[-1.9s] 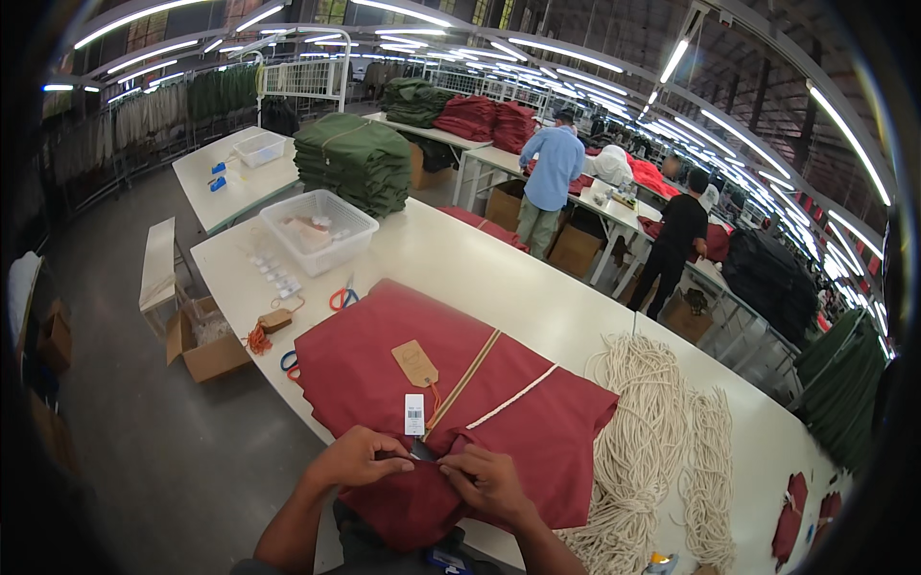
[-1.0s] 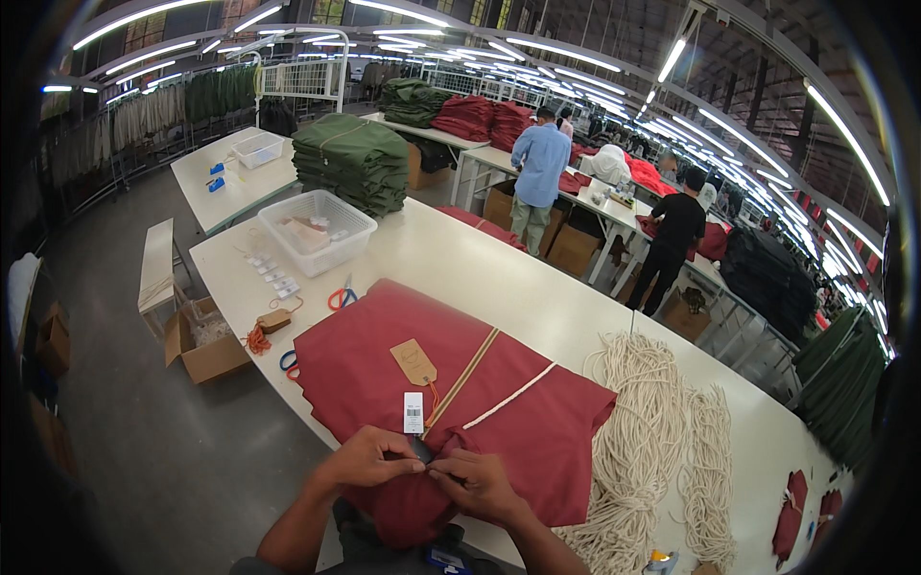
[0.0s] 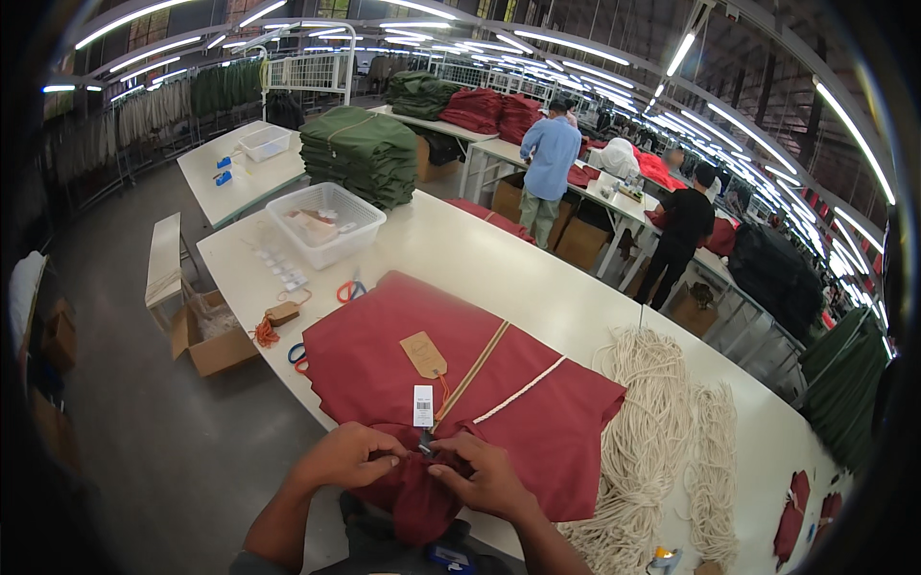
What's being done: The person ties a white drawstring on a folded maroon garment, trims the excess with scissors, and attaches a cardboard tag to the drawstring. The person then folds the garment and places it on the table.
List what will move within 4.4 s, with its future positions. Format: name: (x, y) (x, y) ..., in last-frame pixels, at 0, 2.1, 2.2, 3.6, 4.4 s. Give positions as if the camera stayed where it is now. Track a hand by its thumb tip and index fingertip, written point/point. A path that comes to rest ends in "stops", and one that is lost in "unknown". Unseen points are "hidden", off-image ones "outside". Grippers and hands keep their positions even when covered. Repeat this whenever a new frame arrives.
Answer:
left hand: (395, 463)/(405, 456) (388, 484)/(387, 475) (383, 486)/(384, 476) (431, 469)/(425, 457) (425, 468)/(427, 458)
right hand: (433, 467)/(437, 454) (393, 475)/(410, 470) (399, 474)/(420, 470) (450, 472)/(457, 466) (453, 476)/(460, 467)

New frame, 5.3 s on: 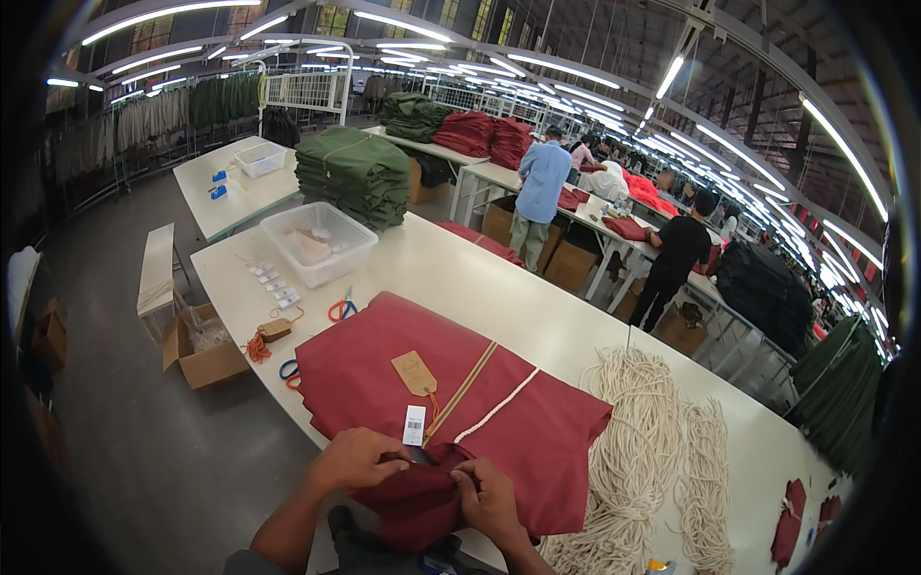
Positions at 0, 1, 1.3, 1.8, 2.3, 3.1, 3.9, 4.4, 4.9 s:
left hand: (405, 469)/(407, 463) (417, 470)/(425, 467) (401, 467)/(413, 467) (376, 453)/(389, 452) (383, 467)/(393, 464) (439, 504)/(434, 492) (440, 496)/(443, 484) (437, 497)/(442, 488) (420, 484)/(423, 473)
right hand: (450, 474)/(456, 471) (459, 475)/(462, 475) (464, 496)/(477, 496) (483, 504)/(495, 503) (462, 500)/(468, 499) (446, 501)/(451, 502) (458, 501)/(467, 499) (448, 500)/(456, 501) (436, 491)/(445, 479)

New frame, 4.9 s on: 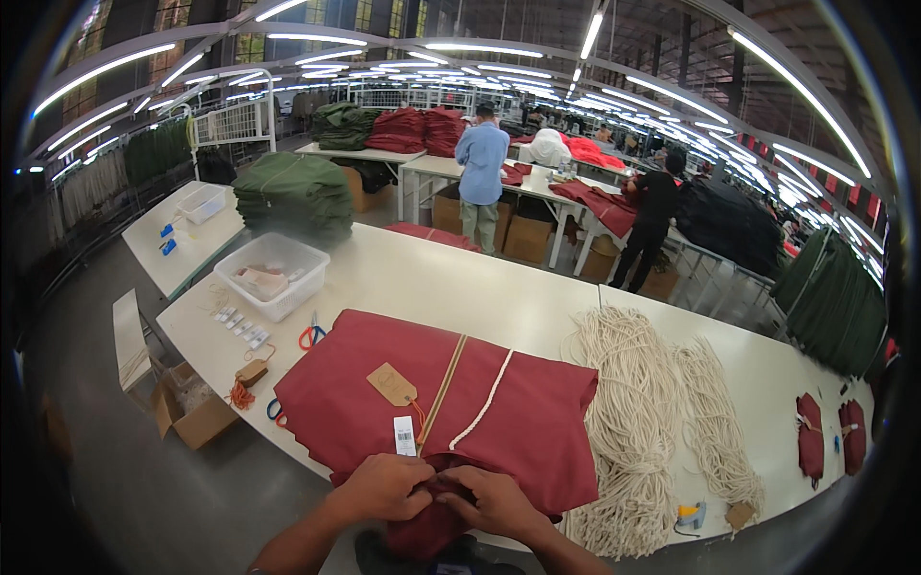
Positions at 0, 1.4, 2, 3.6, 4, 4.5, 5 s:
maroon hooded garment: (435, 418) (435, 425) (459, 431) (474, 434) (475, 436) (457, 428) (448, 424)
left hand: (425, 493)/(425, 482) (418, 507)/(425, 492) (400, 478)/(407, 474) (417, 485)/(423, 482) (407, 475)/(416, 476) (397, 470)/(412, 471) (440, 506)/(433, 495)
right hand: (442, 496)/(448, 482) (429, 509)/(436, 496) (462, 499)/(469, 493) (455, 500)/(460, 502) (453, 504)/(463, 504) (461, 516)/(474, 513) (450, 500)/(467, 504)

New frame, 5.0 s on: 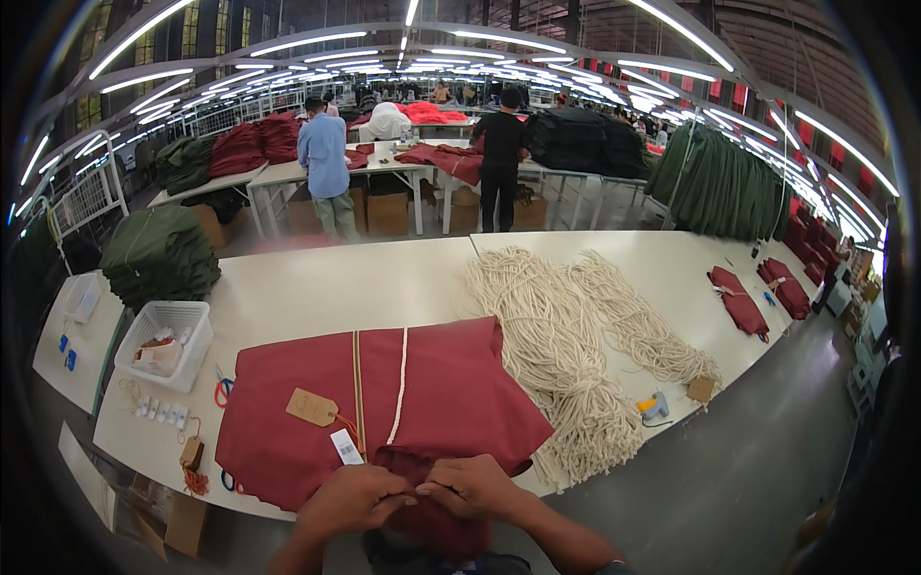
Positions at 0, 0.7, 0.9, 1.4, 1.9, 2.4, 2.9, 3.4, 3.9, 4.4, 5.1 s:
maroon hooded garment: (377, 424) (399, 421) (398, 418) (412, 416) (401, 413) (399, 414) (397, 414) (396, 414) (396, 414) (391, 418) (375, 432)
left hand: (414, 503)/(402, 496) (288, 564)/(270, 530) (259, 551)/(265, 531) (396, 497)/(386, 487) (432, 486)/(431, 476) (369, 474)/(370, 467) (374, 473)/(375, 466) (351, 470)/(356, 460) (344, 473)/(352, 462) (349, 462)/(342, 460) (315, 445)/(304, 448)
right hand: (419, 493)/(436, 490) (399, 414)/(405, 430) (394, 395)/(399, 414) (398, 473)/(400, 466) (460, 492)/(466, 481) (424, 478)/(431, 470) (389, 473)/(402, 472) (398, 472)/(411, 473) (395, 476)/(407, 478) (376, 471)/(384, 470) (442, 486)/(444, 471)

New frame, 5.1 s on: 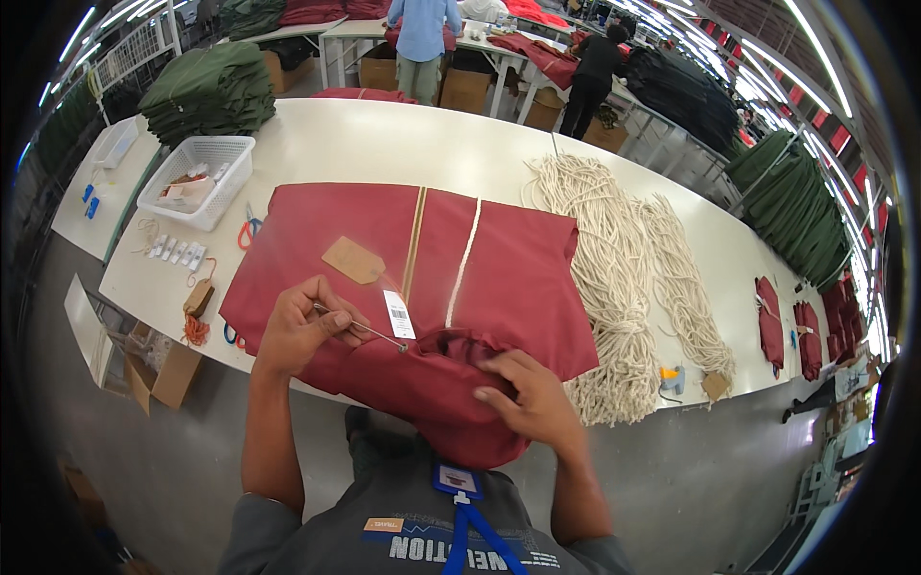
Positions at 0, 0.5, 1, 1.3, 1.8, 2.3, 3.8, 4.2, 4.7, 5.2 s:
maroon hooded garment: (424, 309) (417, 306) (413, 298) (408, 292) (391, 292) (388, 293) (386, 291) stops
thin metal threading needle: (360, 326) (365, 321) (370, 331) (363, 353) (388, 345) (392, 351) (395, 340) (400, 347) (397, 353) (379, 340)
left hand: (348, 310)/(333, 311) (343, 300)/(336, 303) (403, 367)/(419, 351) (405, 369)/(417, 353) (399, 378)/(413, 368) (402, 382)/(412, 370) (394, 374)/(407, 364) (388, 384)/(401, 370) (388, 383)/(395, 371) (384, 384)/(393, 370)
right hand: (478, 392)/(484, 375) (413, 371)/(420, 364) (421, 372)/(426, 368) (418, 373)/(423, 366) (414, 387)/(426, 376) (418, 384)/(425, 376) (411, 388)/(413, 385) (404, 395)/(405, 390) (402, 394)/(403, 387) (401, 385)/(419, 387)

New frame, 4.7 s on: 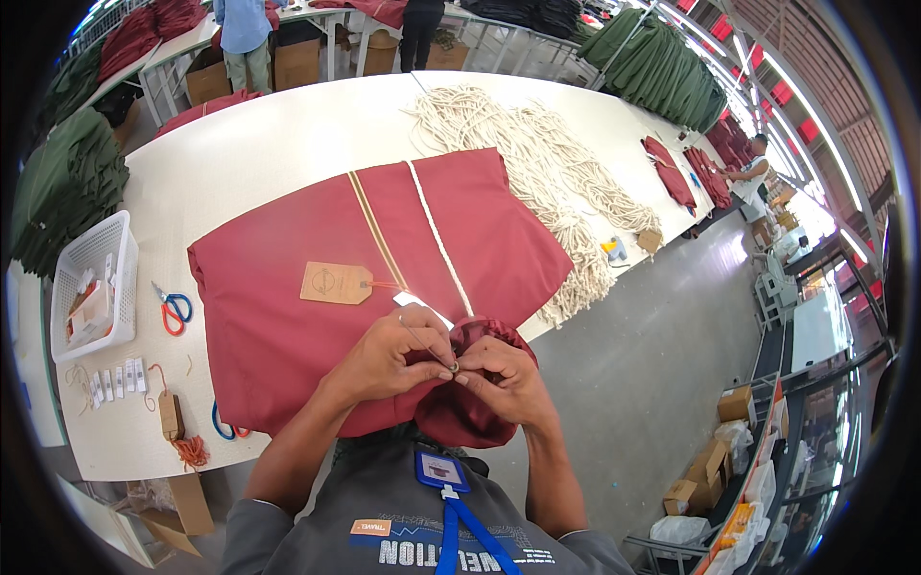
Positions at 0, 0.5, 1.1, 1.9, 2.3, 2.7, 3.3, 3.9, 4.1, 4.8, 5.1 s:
maroon hooded garment: (384, 295) (381, 295) (429, 282) (451, 287) (510, 275) (487, 269) (438, 274) (404, 305) (396, 309) (406, 310) (393, 305)
white drawstring: (439, 239) (439, 239) (444, 250) (388, 235) (449, 227) (560, 224) (560, 224) (434, 268) stops
thin metal threading needle: (424, 345) (397, 344) (311, 239) (256, 163) (313, 179) (317, 194) (322, 214) stops
left hand: (449, 376)/(452, 361) (443, 380)/(444, 362) (369, 281)/(369, 284) (252, 136)/(257, 136) (361, 261)/(366, 242) (371, 400)/(354, 398) (354, 500)/(335, 487) (487, 496)/(478, 507) (499, 490)/(485, 502) (513, 491)/(496, 508) (508, 490)/(492, 505)
right hand: (459, 377)/(456, 371) (457, 370)/(471, 361) (445, 356)/(454, 346) (513, 371)/(528, 371) (475, 365)/(496, 362) (443, 349)/(455, 340) (408, 382)/(416, 370) (409, 281)/(403, 273) (398, 327)/(387, 337) (419, 369)/(413, 372) (411, 350)/(402, 354)

